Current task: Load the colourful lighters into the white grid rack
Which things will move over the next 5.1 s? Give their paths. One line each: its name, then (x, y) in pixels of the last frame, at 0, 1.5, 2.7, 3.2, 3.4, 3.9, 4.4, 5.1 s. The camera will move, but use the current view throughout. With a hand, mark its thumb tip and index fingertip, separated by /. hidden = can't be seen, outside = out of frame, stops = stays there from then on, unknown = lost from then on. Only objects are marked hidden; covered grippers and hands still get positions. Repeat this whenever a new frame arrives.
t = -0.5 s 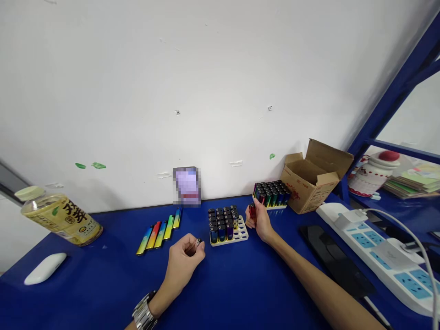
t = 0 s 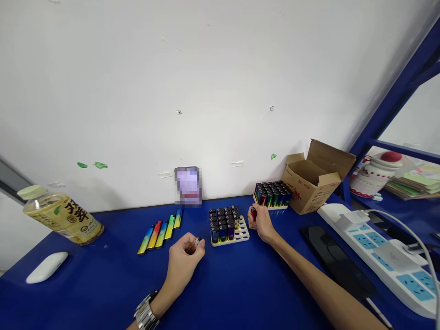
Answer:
red lighter: (253, 214) (241, 222) hidden hidden hidden hidden hidden hidden
yellow gradient lighter: (195, 245) (195, 241) (230, 241) (242, 236) (242, 232) stops
bunch of colourful lighters: (157, 235) (157, 235) (157, 235) (157, 235) (157, 235) (157, 235) (157, 235) (190, 244)
left hand: (204, 240)/(188, 252) (204, 232)/(194, 249) (201, 250)/(207, 251) (202, 246)/(208, 249) (202, 246)/(208, 250) (203, 246)/(208, 251) (173, 221)/(163, 210) (194, 240)/(191, 221)
right hand: (252, 202)/(254, 220) (247, 211)/(243, 222) (244, 222)/(237, 228) (242, 221)/(239, 224) (246, 219)/(240, 221) (244, 222)/(238, 222) (246, 211)/(242, 204) (241, 214)/(234, 209)

